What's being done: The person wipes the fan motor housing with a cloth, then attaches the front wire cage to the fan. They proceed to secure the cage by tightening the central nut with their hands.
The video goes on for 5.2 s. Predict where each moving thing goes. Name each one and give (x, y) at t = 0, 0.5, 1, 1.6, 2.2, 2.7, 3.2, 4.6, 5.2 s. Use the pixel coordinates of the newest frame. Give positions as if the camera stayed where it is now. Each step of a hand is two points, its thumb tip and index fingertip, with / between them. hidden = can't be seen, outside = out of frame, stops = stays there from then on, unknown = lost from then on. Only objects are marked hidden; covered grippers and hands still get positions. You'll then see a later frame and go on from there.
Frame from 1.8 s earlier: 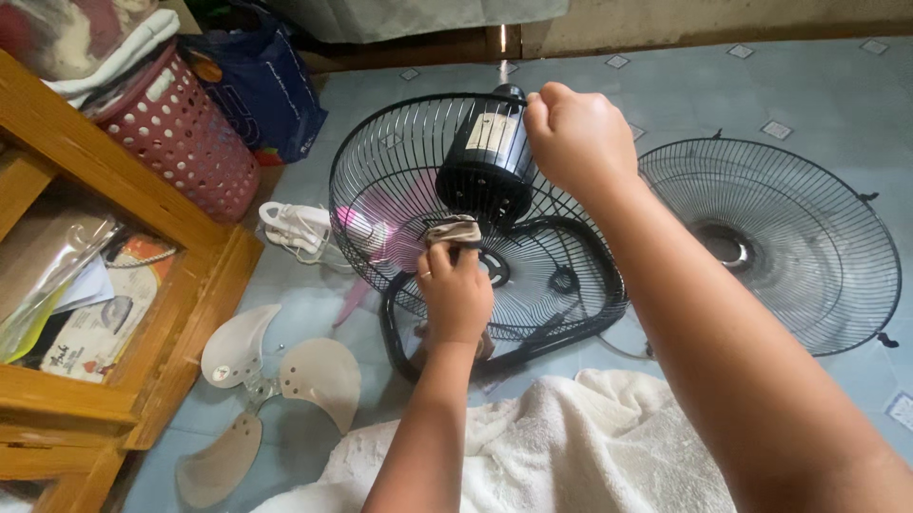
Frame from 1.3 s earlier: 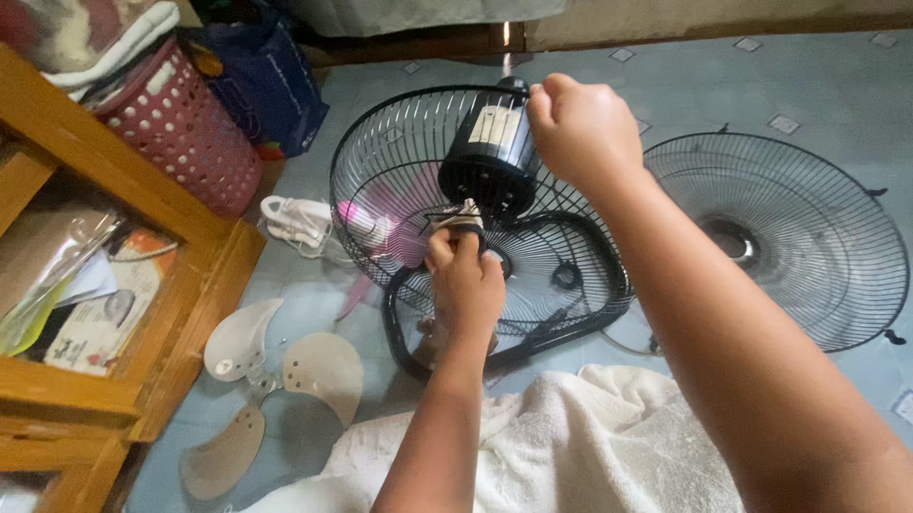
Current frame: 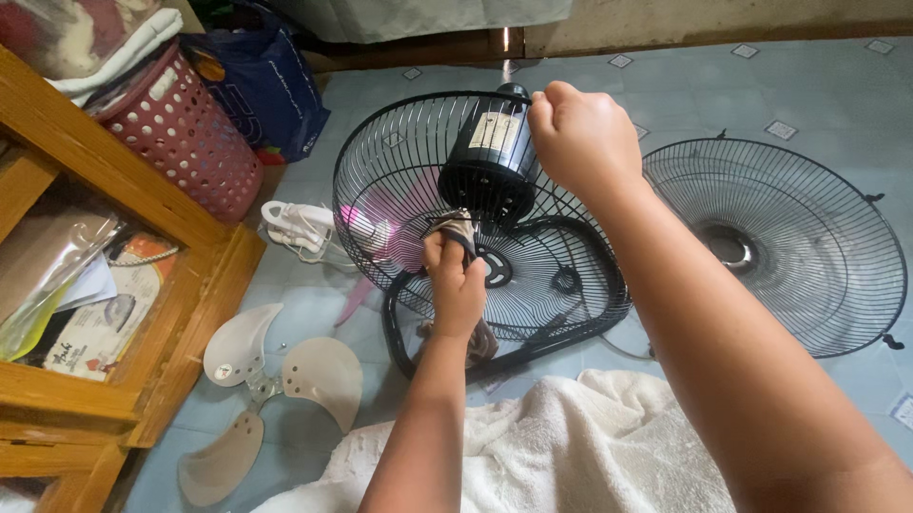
beige cloth with dark trim: (455, 232) (452, 232) (445, 239) (449, 234) (456, 238) (452, 233) (451, 233) (430, 245) (448, 303)
left hand: (479, 262)/(468, 227) (470, 254)/(464, 231) (461, 266)/(450, 235) (484, 262)/(450, 225) (472, 270)/(465, 241) (470, 264)/(468, 234) (488, 266)/(459, 223) (452, 254)/(441, 235) (426, 249)/(420, 223)

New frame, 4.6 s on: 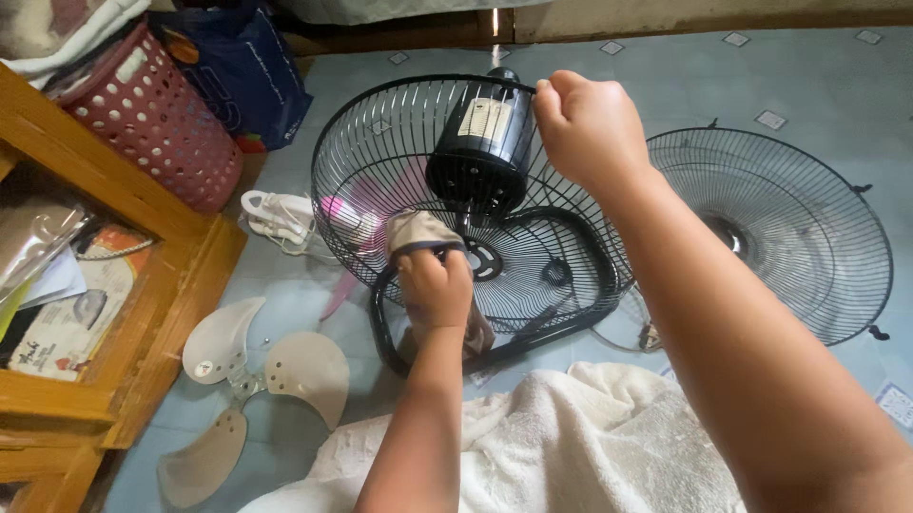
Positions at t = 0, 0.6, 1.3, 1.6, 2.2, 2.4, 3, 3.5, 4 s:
beige cloth with dark trim: (422, 237) (442, 296) (452, 295) (443, 291) (456, 303) (448, 298) (439, 310) (412, 253) (415, 252)
left hand: (446, 246)/(434, 226) (418, 241)/(412, 214) (421, 240)/(411, 215) (417, 247)/(416, 222) (432, 253)/(419, 208) (422, 241)/(411, 211) (417, 254)/(406, 224) (411, 203)/(375, 177) (490, 237)/(466, 227)

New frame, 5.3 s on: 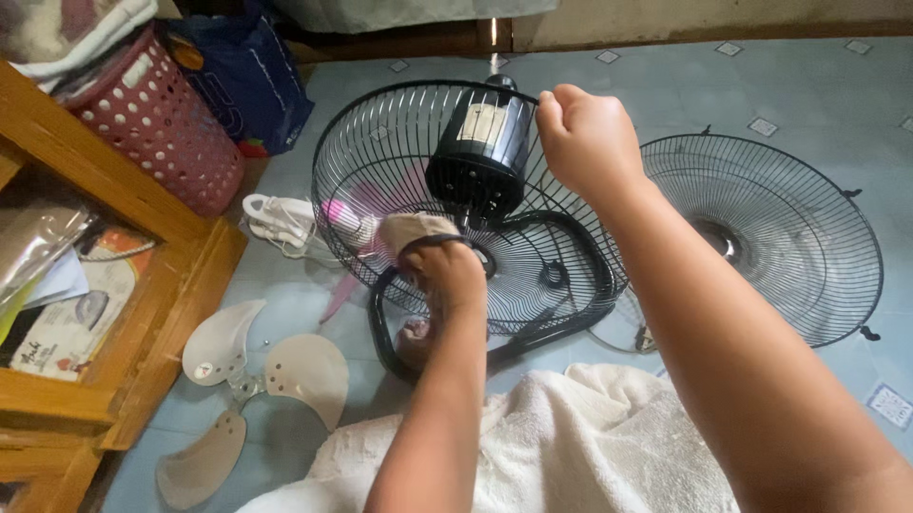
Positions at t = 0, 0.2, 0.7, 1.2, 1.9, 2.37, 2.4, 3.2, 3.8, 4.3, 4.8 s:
black wire fan cage with ring hub: (472, 211) (505, 219) (502, 222) (508, 227) (506, 229) (494, 224) (493, 224) (505, 224) (488, 224) (419, 213) (402, 199)
beige cloth with dark trim: (414, 239) (418, 231) (380, 186) (388, 201) (415, 179) (461, 223) (460, 224) (470, 224) (461, 238) (441, 181) (489, 236)
left hand: (452, 239)/(454, 243) (471, 212)/(453, 208) (496, 83)/(464, 83) (492, 154)/(470, 137) (552, 122)/(540, 108) (436, 96)/(423, 102) (436, 98)/(423, 105) (478, 116)/(464, 115) (457, 122)/(443, 124) (558, 140)/(551, 118) (534, 86)/(535, 76)
right hand: (545, 95)/(558, 129) (550, 92)/(562, 127) (558, 92)/(569, 126) (563, 98)/(571, 133) (565, 97)/(569, 124) (558, 96)/(566, 124) (557, 96)/(566, 124) (563, 99)/(570, 132) (562, 101)/(570, 135) (560, 106)/(566, 118) (504, 195)/(560, 85)

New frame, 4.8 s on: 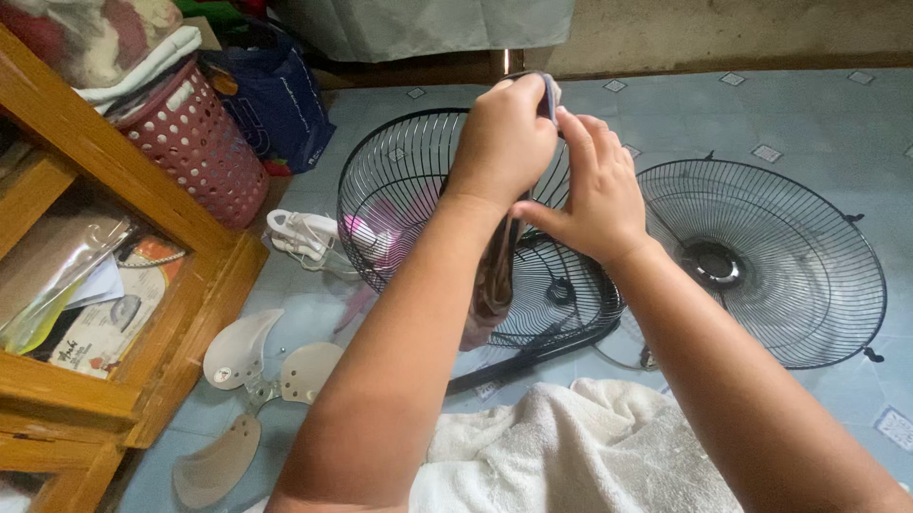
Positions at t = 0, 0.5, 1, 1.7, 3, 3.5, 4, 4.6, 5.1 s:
black wire fan cage with ring hub: (421, 214) (465, 245) (480, 241) (475, 241) (465, 243) (464, 245) (464, 243) (479, 249) (479, 251)
beige cloth with dark trim: (499, 249) (514, 231) (542, 228) (545, 269) (579, 286) (599, 292) (602, 297) (623, 281) (634, 224)
left hand: (541, 115)/(543, 106) (533, 76)/(527, 77) (514, 109)/(495, 125) (479, 125)/(466, 133) (462, 118)/(449, 135) (463, 118)/(451, 135) (458, 116)/(442, 128) (451, 131)/(433, 144) (468, 140)/(455, 158)
right hand: (514, 211)/(565, 115) (548, 175)/(554, 147) (607, 118)/(622, 82) (524, 147)/(546, 133) (572, 146)/(568, 157) (632, 193)/(606, 200) (641, 218)/(614, 225) (611, 141)/(610, 171) (488, 122)/(506, 147)

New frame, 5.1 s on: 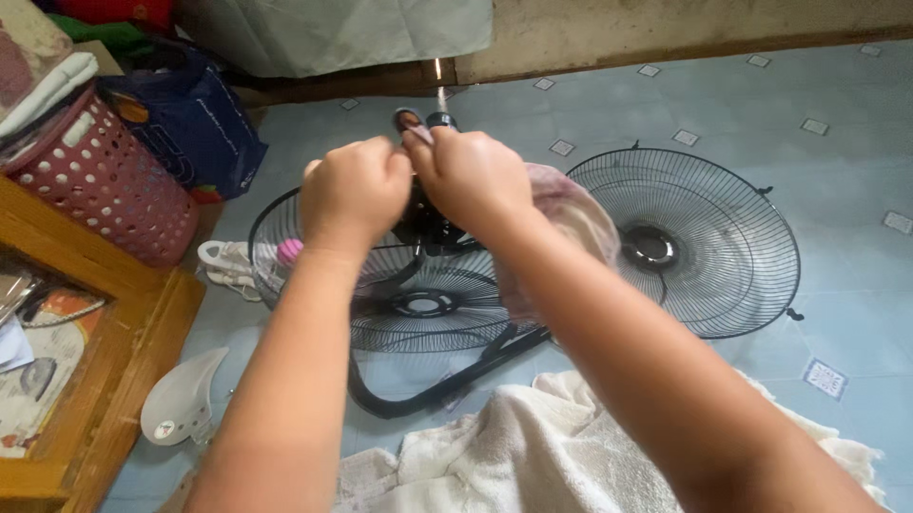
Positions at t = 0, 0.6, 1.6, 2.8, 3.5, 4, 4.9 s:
black wire fan cage with ring hub: (421, 264) (391, 263) (419, 256) (390, 258) (389, 258) (397, 257) (403, 257)
beige cloth with dark trim: (566, 221) (508, 273) (569, 212) (517, 221) (502, 204) (513, 217) (506, 266)
left hand: (395, 153)/(385, 172) (334, 153)/(323, 183) (419, 134)/(406, 143) (377, 141)/(370, 144) (378, 130)/(367, 143) (383, 134)/(375, 147) (384, 139)/(371, 155)
right hand: (411, 133)/(436, 156) (440, 141)/(450, 159) (443, 121)/(462, 142) (371, 197)/(396, 126) (416, 242)/(394, 194) (437, 247)/(416, 206) (502, 130)/(501, 154)

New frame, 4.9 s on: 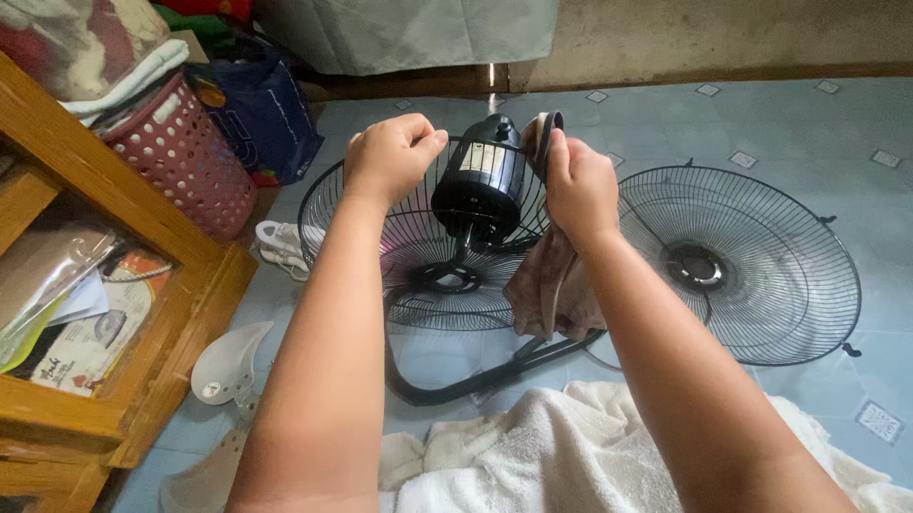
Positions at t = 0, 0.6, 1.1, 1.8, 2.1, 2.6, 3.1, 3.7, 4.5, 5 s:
black wire fan cage with ring hub: (448, 248) (443, 248) (438, 257) (430, 269) (434, 284) (415, 314) (396, 338) (389, 331) (303, 308) (244, 297)
beige cloth with dark trim: (551, 264) (560, 266) (578, 265) (553, 308) (533, 310) (509, 318) (509, 318) (509, 318) hidden hidden
left hand: (442, 135)/(428, 150) (435, 130)/(410, 155) (421, 138)/(397, 175) (397, 127)/(378, 158) (398, 143)/(377, 166) (397, 168)/(368, 177) (398, 194)/(369, 202) (393, 214)/(388, 199) (255, 201)/(308, 170) (182, 172)/(223, 149)
right hand: (556, 135)/(550, 157) (575, 156)/(562, 167) (575, 165)/(567, 176) (520, 246)/(515, 262) (509, 274)/(508, 280) (422, 217)/(422, 196) (399, 185)/(383, 141) (395, 170)/(391, 151) (321, 171)/(339, 153) (258, 168)/(278, 137)

